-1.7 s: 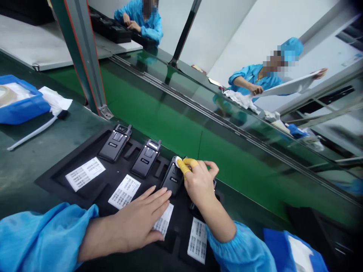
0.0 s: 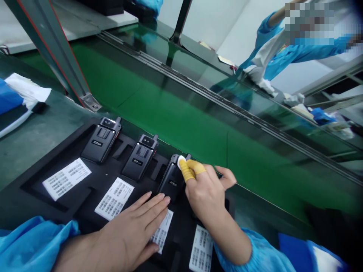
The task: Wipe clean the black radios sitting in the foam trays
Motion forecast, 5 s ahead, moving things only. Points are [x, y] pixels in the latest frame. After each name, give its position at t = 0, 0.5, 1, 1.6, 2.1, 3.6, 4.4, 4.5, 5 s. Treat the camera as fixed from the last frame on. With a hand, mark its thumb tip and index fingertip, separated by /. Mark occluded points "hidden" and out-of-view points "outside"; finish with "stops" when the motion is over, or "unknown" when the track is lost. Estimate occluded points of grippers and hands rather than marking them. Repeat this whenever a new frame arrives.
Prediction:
small white wipe: [181, 160] [189, 163] [186, 159] [169, 179] [174, 182] [154, 148] [150, 145] [142, 144] [154, 146]
left hand: [152, 243]/[170, 214] [153, 242]/[170, 214] [152, 241]/[169, 215] [157, 245]/[170, 213] [160, 248]/[170, 213] [126, 217]/[136, 191] [123, 220]/[137, 193] stops
right hand: [195, 174]/[186, 176] [203, 177]/[193, 182] [198, 172]/[188, 176] [181, 197]/[174, 202] [185, 199]/[178, 207] [164, 157]/[158, 161] [157, 153]/[152, 158] [152, 153]/[148, 157] [163, 157]/[158, 160]

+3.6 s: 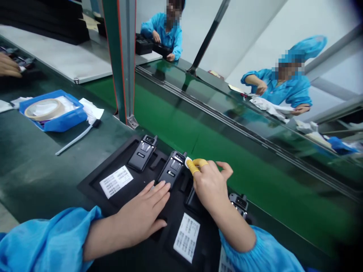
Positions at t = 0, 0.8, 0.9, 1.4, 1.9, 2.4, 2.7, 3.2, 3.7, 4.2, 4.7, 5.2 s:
small white wipe: [188, 161] [183, 158] [177, 157] [186, 159] [175, 155] [188, 157] [179, 153] [178, 151] [192, 165] [189, 161] [170, 172] [185, 175]
left hand: [164, 220]/[172, 198] [159, 222]/[171, 199] [159, 222]/[171, 199] [158, 222]/[172, 198] [157, 222]/[172, 198] [157, 221]/[172, 197] [158, 220]/[173, 196] [158, 218]/[173, 197] [159, 217]/[175, 196] [159, 217]/[174, 196] [162, 223]/[172, 199] [154, 224]/[162, 198]
right hand: [197, 170]/[190, 173] [191, 166]/[184, 170] [187, 165]/[181, 168] [196, 170]/[189, 172] [185, 162]/[177, 164] [196, 164]/[191, 170] [189, 161]/[182, 164] [189, 160]/[181, 164] [203, 175]/[195, 179] [199, 171]/[192, 177] [179, 182]/[173, 185] [197, 186]/[189, 188]

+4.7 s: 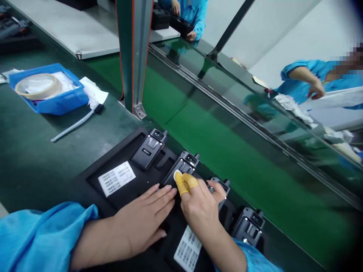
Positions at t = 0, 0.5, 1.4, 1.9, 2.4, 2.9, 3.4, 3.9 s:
small white wipe: [177, 175] [195, 180] [151, 135] [151, 134] [164, 142] [157, 139] [150, 133] [170, 147]
left hand: [163, 229]/[176, 203] [154, 233]/[166, 203] [135, 207]/[147, 182] stops
right hand: [188, 188]/[179, 189] [209, 196]/[198, 195] [163, 143]/[157, 147] [162, 143]/[155, 145] [175, 151]/[170, 156] [167, 145]/[161, 151] [160, 140]/[156, 143] [177, 158]/[169, 162]

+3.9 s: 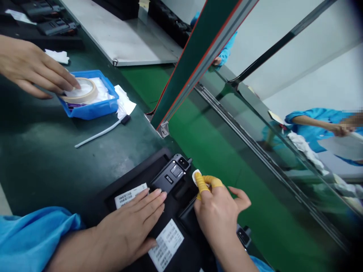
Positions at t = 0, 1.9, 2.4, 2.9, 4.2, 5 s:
small white wipe: [196, 175] hidden outside outside hidden hidden
small white wipe: hidden outside outside hidden [284, 268] outside

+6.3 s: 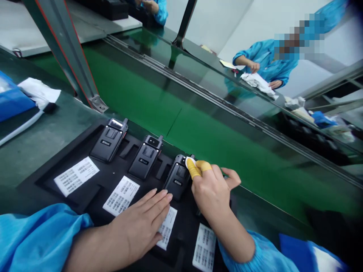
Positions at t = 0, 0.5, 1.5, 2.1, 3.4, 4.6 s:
small white wipe: [189, 162] [189, 160] [178, 181] [193, 175] [164, 150] [137, 141]
left hand: [166, 235]/[170, 209] [164, 229]/[173, 208] [165, 232]/[171, 207] [132, 220]/[139, 194] [130, 226]/[138, 191] [104, 206]/[109, 174]
right hand: [201, 175]/[192, 180] [200, 174]/[192, 179] [189, 198]/[180, 199] [204, 194]/[195, 196] [173, 160]/[167, 164] [144, 151]/[141, 157]

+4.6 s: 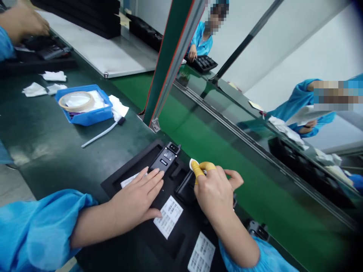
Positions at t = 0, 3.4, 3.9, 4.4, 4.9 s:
small white wipe: [193, 163] outside stops
black handheld radio: [166, 159] [170, 151] [175, 159] stops
black handheld radio: [187, 187] [187, 187] [197, 179] [194, 167] [193, 173]
black handheld radio: [257, 233] [256, 238] [273, 242] [264, 239] [271, 253]
left hand: [163, 218]/[165, 187] [161, 157]/[155, 146] [201, 205]/[200, 168] [204, 184]/[196, 168] [184, 180]/[194, 184]
right hand: [204, 176]/[196, 179] [238, 255]/[261, 248] outside/[270, 246] outside/[275, 256] outside/[294, 264]

